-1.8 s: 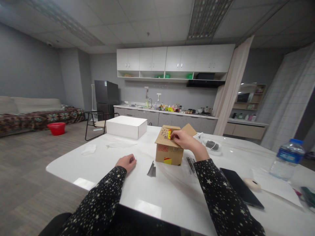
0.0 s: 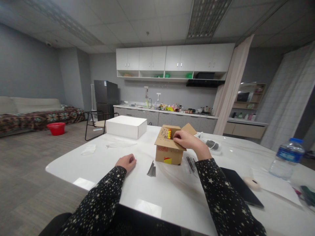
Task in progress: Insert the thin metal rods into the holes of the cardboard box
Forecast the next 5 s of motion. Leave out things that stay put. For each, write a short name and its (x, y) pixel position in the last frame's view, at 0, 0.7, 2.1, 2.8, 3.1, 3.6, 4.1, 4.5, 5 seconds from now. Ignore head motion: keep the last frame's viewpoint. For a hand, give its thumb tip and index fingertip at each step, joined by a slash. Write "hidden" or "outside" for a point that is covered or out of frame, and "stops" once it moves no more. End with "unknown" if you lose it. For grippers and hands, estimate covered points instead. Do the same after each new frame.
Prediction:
thin metal rod: hidden (174, 138) (168, 136) (156, 159) (155, 165) (156, 168) (157, 171) (158, 174) (158, 174)
right hand: (175, 140)/(174, 141) (175, 134)/(173, 137) (171, 131)/(168, 132) (164, 161)/(160, 162) (162, 169)/(159, 168) (161, 175)/(157, 174) (160, 177)/(156, 176) (161, 165)/(159, 165) (177, 140)/(176, 141)

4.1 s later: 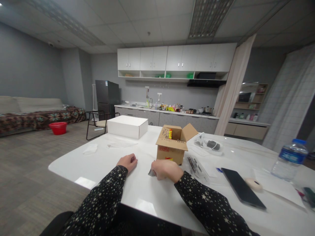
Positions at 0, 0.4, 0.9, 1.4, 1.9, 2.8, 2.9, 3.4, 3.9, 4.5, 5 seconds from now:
right hand: (161, 177)/(157, 175) (162, 165)/(160, 165) (179, 140)/(177, 141) (180, 140)/(178, 139) (178, 141)/(177, 140) (179, 141)/(177, 140) (179, 141)/(177, 140) (180, 141)/(177, 141) (180, 141)/(176, 141) (179, 140)/(176, 140) (177, 139)/(175, 140)

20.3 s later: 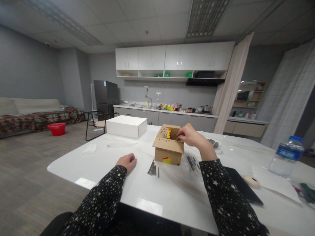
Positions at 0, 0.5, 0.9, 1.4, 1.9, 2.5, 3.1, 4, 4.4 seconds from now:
thin metal rod: (177, 139) (177, 139) (174, 138) (175, 138) (176, 136) (175, 134) (166, 141) hidden hidden
right hand: (181, 138)/(177, 139) (179, 139)/(176, 141) (176, 137)/(174, 139) (176, 138)/(176, 140) (176, 133)/(176, 136) (177, 130)/(176, 132) (167, 135)/(167, 137) (168, 173)/(167, 176) (167, 176)/(165, 179)

